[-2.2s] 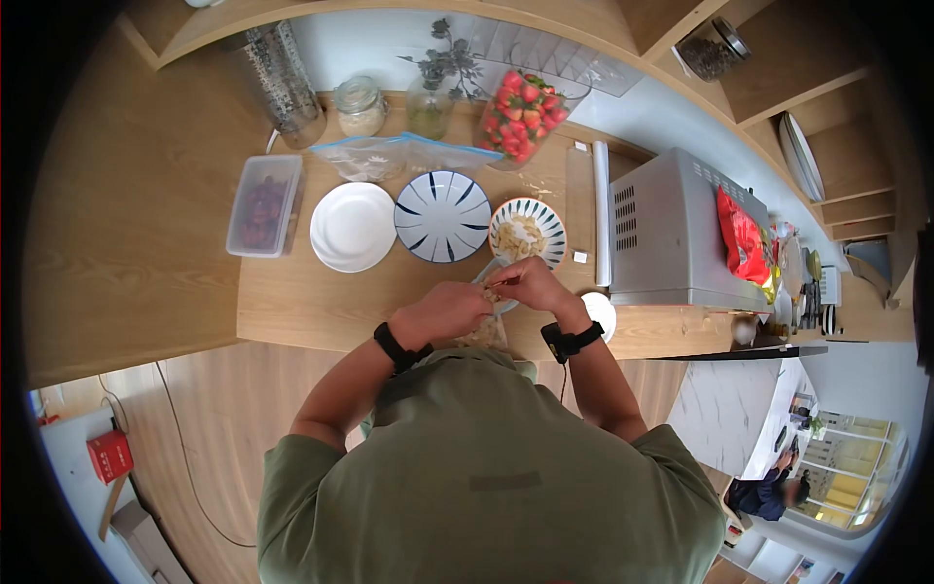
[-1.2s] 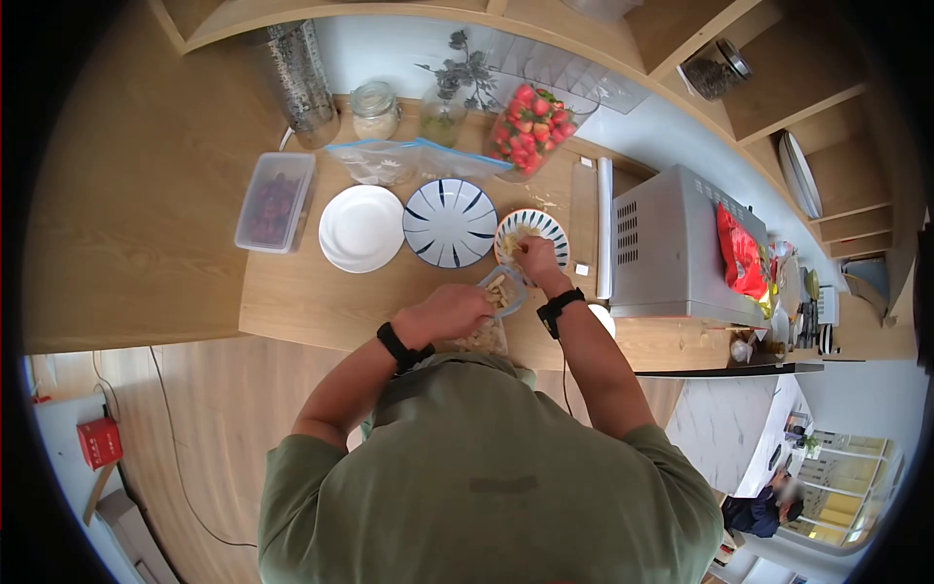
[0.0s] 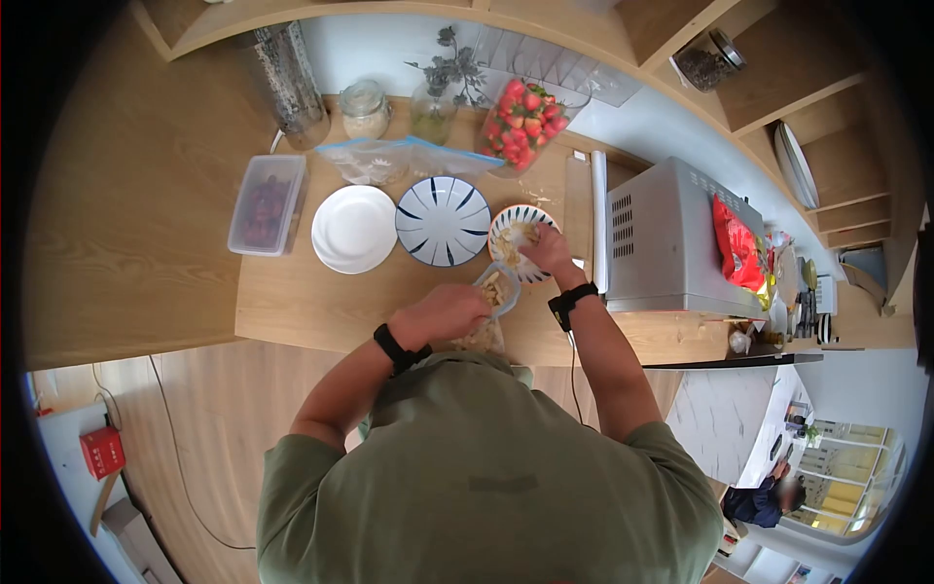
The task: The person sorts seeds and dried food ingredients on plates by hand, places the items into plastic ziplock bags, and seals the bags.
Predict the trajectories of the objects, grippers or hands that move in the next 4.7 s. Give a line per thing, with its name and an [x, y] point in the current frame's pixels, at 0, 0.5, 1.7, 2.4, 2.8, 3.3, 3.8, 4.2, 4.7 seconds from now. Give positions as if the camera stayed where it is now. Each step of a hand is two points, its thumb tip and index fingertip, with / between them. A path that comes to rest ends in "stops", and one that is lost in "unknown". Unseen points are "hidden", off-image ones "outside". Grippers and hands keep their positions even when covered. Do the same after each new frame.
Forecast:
pale dried food strips: [514, 242] [506, 243] [507, 239] [508, 244] [520, 246] [492, 284] [518, 252] [511, 251] [512, 244]
right hand: [520, 245]/[535, 226] [509, 250]/[511, 240] [502, 267]/[500, 259] [507, 244]/[509, 236] [528, 237]/[525, 235] [492, 292]/[486, 283] [518, 261]/[518, 252] [512, 265]/[523, 247] [519, 249]/[521, 243]

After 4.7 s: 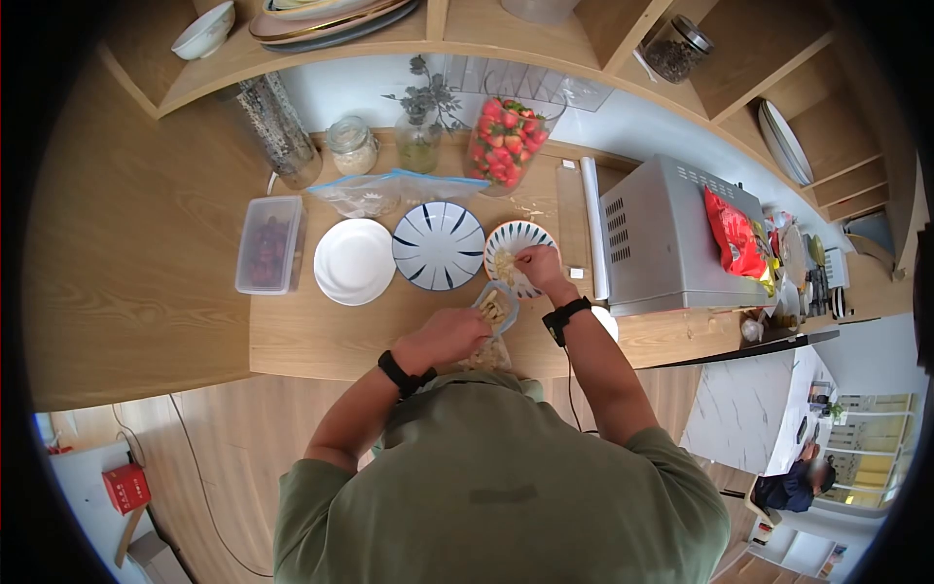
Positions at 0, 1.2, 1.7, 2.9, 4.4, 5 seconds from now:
pale dried food strips: [509, 261] [486, 303] [504, 262] [490, 294] [498, 292] [505, 264]
right hand: [516, 265]/[517, 259] [496, 308]/[490, 302] [505, 274]/[509, 254] [499, 297]/[495, 291] [503, 293]/[504, 291] [505, 253]/[514, 246]

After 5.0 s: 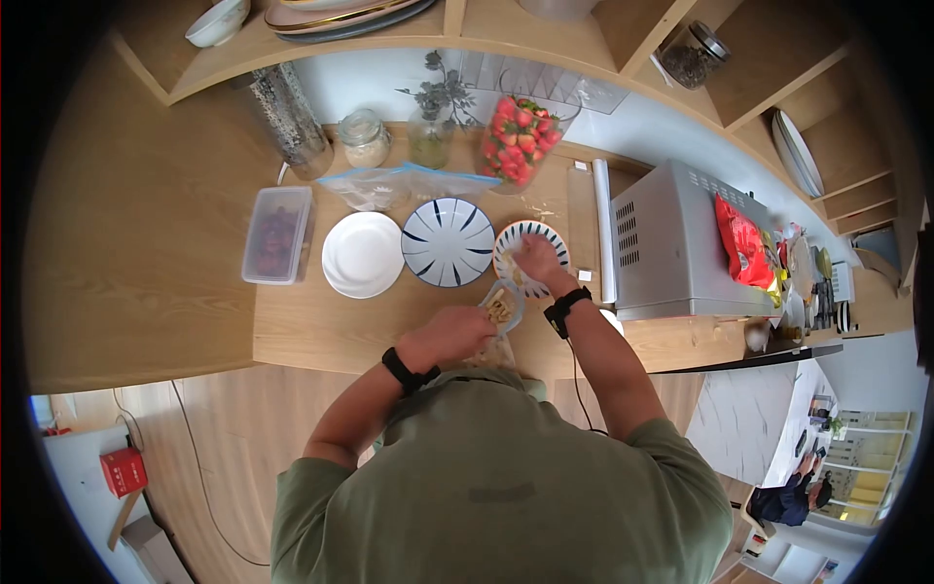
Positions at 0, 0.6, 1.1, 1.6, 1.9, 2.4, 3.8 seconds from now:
pale dried food strips: [514, 263] [513, 272] [519, 265] [525, 260] [499, 295] [499, 312] [499, 309]
right hand: [514, 252]/[523, 245] [518, 264]/[516, 259] [521, 263]/[523, 257] [526, 260]/[529, 252] [504, 285]/[503, 279] [512, 260]/[523, 252] [528, 274]/[532, 267]

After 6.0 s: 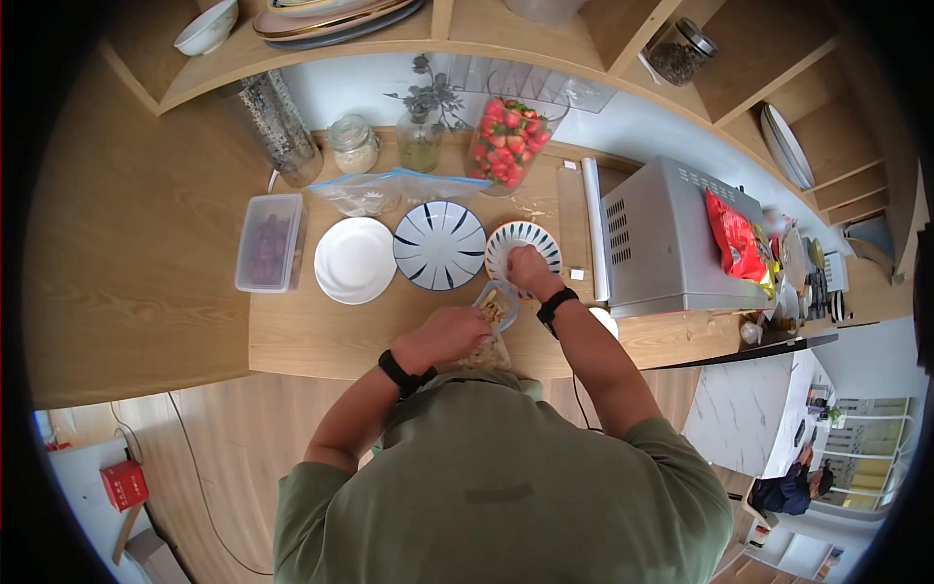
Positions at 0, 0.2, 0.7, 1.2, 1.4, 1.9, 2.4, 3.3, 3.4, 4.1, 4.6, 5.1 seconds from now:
right hand: [513, 269]/[511, 267] [521, 272]/[520, 269] [516, 273]/[516, 267] [515, 279]/[514, 267] [512, 279]/[512, 270] [516, 271]/[514, 268] [500, 305]/[496, 300] [505, 266]/[505, 264] [502, 264]/[503, 262] [506, 271]/[507, 266] [519, 268]/[520, 264] [520, 275]/[521, 273]

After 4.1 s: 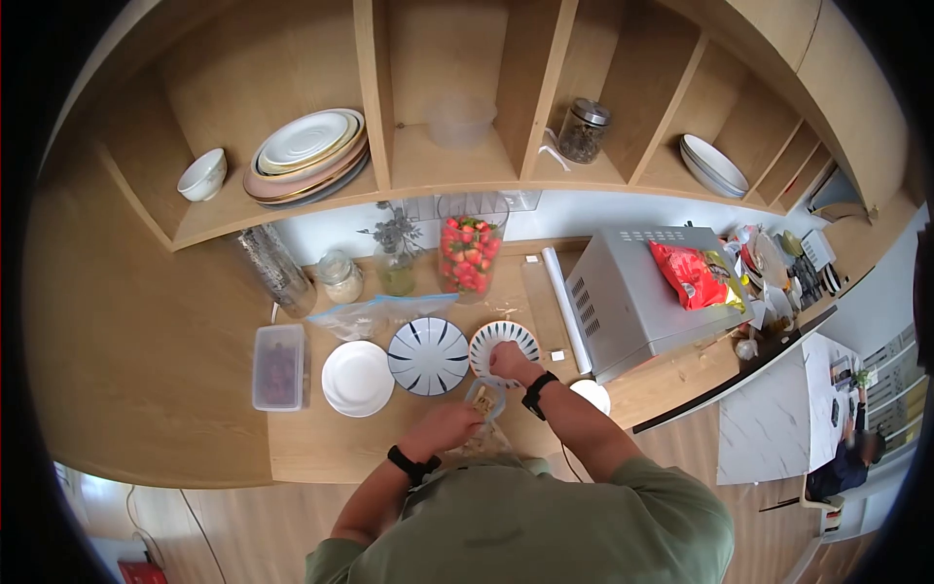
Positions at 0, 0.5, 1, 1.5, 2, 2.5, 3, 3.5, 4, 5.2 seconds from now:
pale dried food strips: [483, 403] [483, 403] [482, 402] [481, 401] [476, 429] hidden hidden hidden hidden hidden
left hand: [478, 426]/[477, 425] [477, 428]/[475, 427] [475, 427]/[477, 423] [473, 425]/[473, 423] [458, 416]/[461, 409] [442, 408]/[441, 404] [459, 410]/[460, 397] [477, 414]/[475, 410] [470, 416]/[468, 414] [454, 417]/[453, 412]
right hand: [491, 367]/[491, 363] [502, 362]/[503, 359] [505, 368]/[506, 366] [502, 370]/[503, 367] [506, 404]/[504, 401] [510, 395]/[513, 391] [500, 409]/[500, 407] [491, 413]/[492, 411] [489, 416]/[491, 413] [486, 418]/[488, 414]

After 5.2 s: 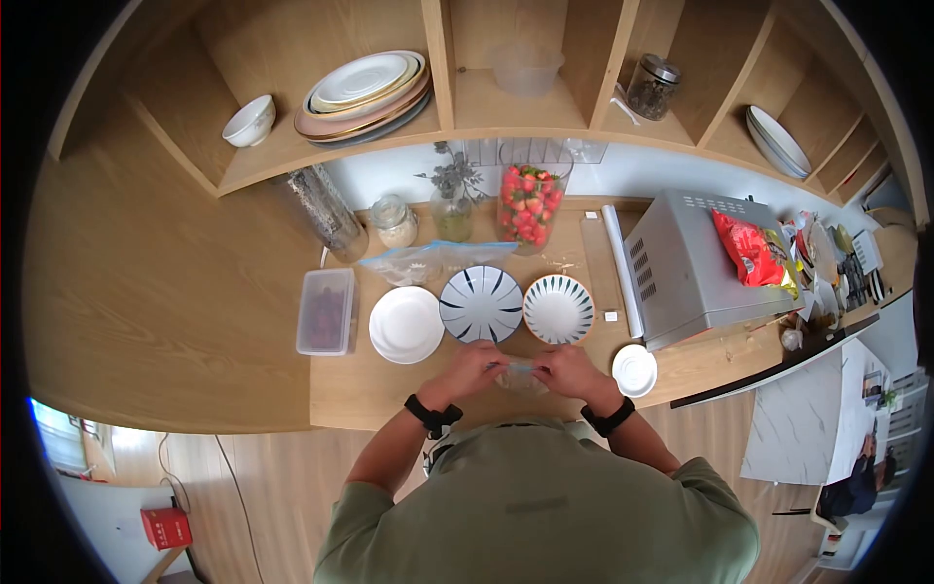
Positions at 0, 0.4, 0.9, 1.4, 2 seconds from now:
left hand: [504, 370]/[504, 365] [501, 372]/[503, 367] [502, 371]/[503, 366] [496, 373]/[495, 368] [496, 373]/[478, 368]
right hand: [536, 374]/[539, 370] [533, 373]/[535, 370] [518, 374]/[522, 370] [517, 373]/[519, 368] [529, 369]/[530, 364]

